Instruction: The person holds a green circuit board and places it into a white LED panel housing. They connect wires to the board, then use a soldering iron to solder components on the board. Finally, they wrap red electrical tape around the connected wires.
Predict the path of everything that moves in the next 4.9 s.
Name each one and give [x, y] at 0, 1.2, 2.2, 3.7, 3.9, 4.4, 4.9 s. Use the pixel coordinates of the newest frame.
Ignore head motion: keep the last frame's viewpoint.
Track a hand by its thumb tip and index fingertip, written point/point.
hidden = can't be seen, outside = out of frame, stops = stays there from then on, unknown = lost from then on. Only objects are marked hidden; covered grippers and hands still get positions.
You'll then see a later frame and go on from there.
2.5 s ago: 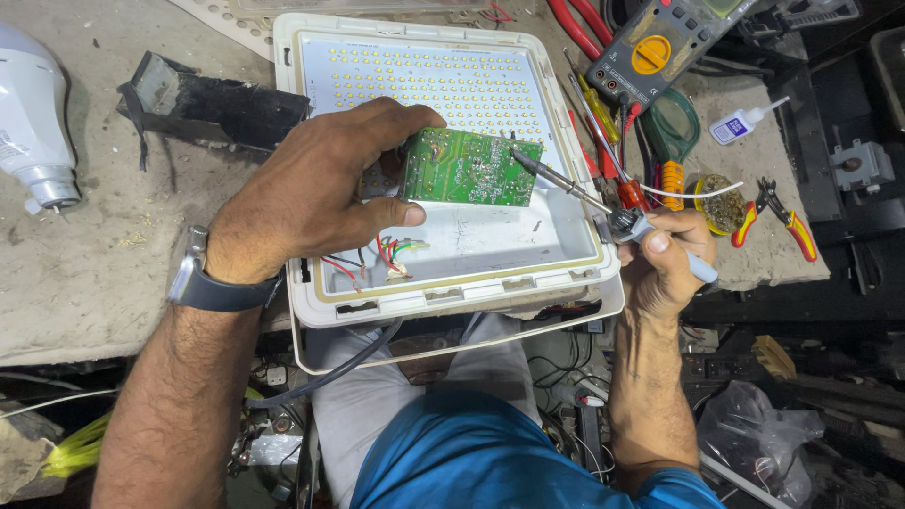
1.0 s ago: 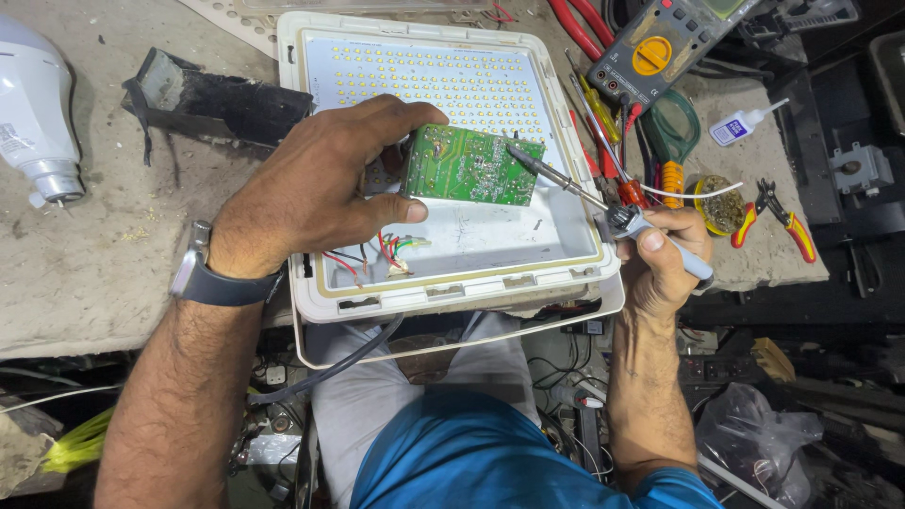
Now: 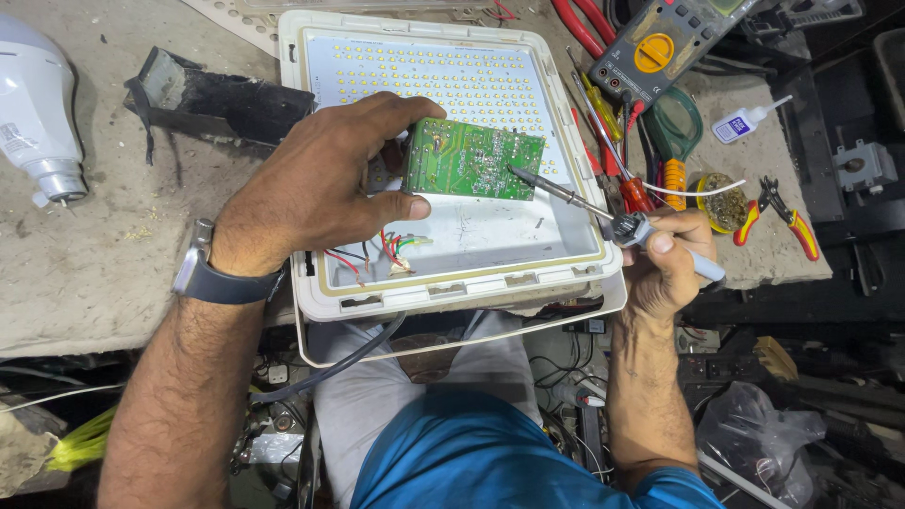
left hand: [419, 216]/[434, 112] [420, 217]/[436, 112] [419, 217]/[436, 115] [422, 221]/[438, 115] [423, 220]/[438, 112] [422, 223]/[441, 117] [425, 229]/[448, 125]

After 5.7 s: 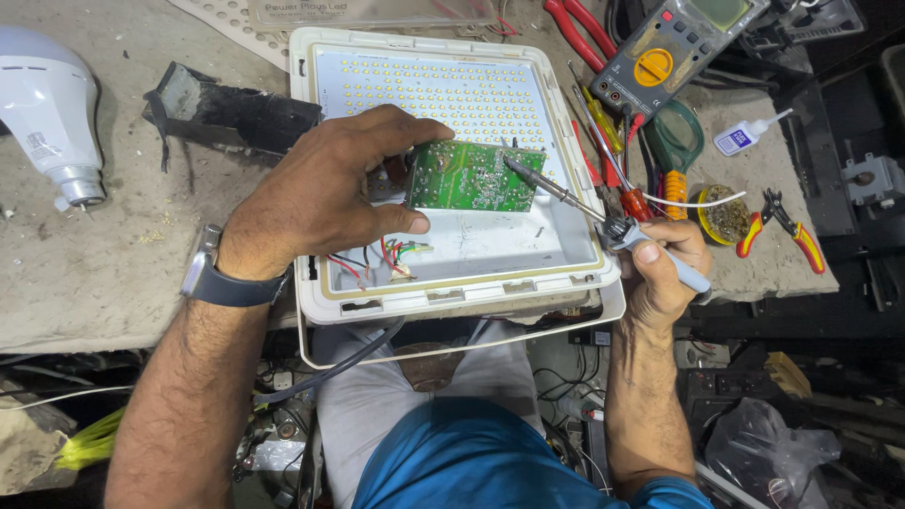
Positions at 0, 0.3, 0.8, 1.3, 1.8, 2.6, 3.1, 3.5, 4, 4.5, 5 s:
soldering iron with grey-blue handle: [621, 232] [621, 230] [625, 233] [617, 225] [611, 217] stops
right hand: [650, 248]/[649, 234] [650, 247]/[647, 233] [659, 249]/[653, 234] [649, 247]/[643, 227] [641, 237]/[636, 218] [636, 234]/[633, 217] [640, 235]/[637, 217] [634, 237]/[636, 218] [638, 238]/[630, 217] [649, 236]/[630, 215] [651, 235]/[631, 215]

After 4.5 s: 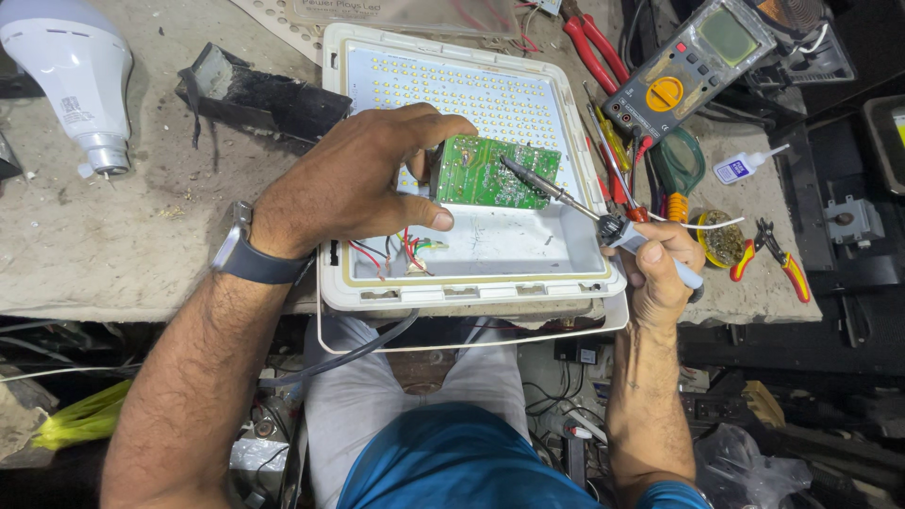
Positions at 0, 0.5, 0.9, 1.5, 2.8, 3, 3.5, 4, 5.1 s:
soldering iron with grey-blue handle: [615, 230] [616, 230] [635, 244] [614, 243] [611, 242] [610, 242] [609, 242] [611, 242] [616, 232]
right hand: [655, 251]/[635, 231] [656, 250]/[637, 231] [675, 260]/[657, 240] [648, 260]/[644, 241] [639, 262]/[635, 240] [638, 262]/[635, 240] [637, 261]/[633, 241] [644, 259]/[640, 242] [645, 252]/[641, 235]

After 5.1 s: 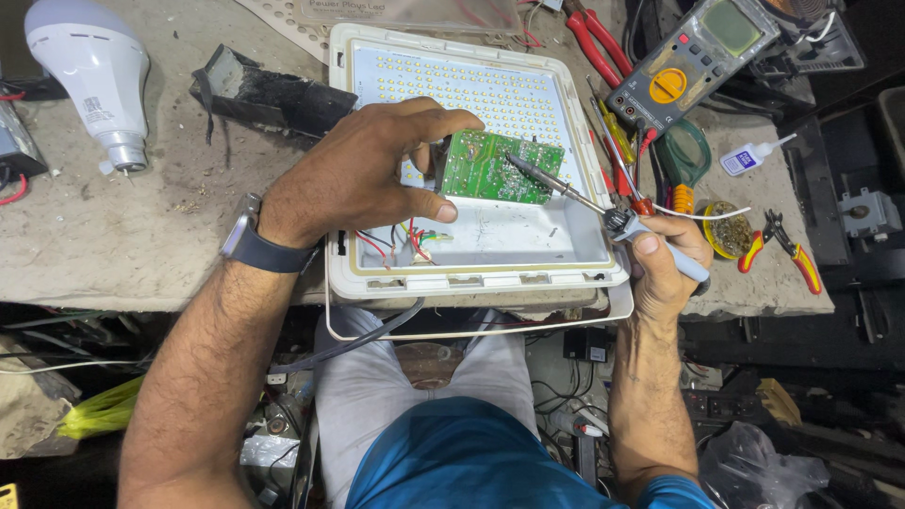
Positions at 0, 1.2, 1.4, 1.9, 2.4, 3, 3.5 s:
left hand: [449, 227]/[484, 125] [450, 229]/[482, 123] [451, 230]/[483, 124] [448, 228]/[481, 124] [445, 216]/[483, 120] [446, 218]/[481, 112] [446, 203]/[476, 122]

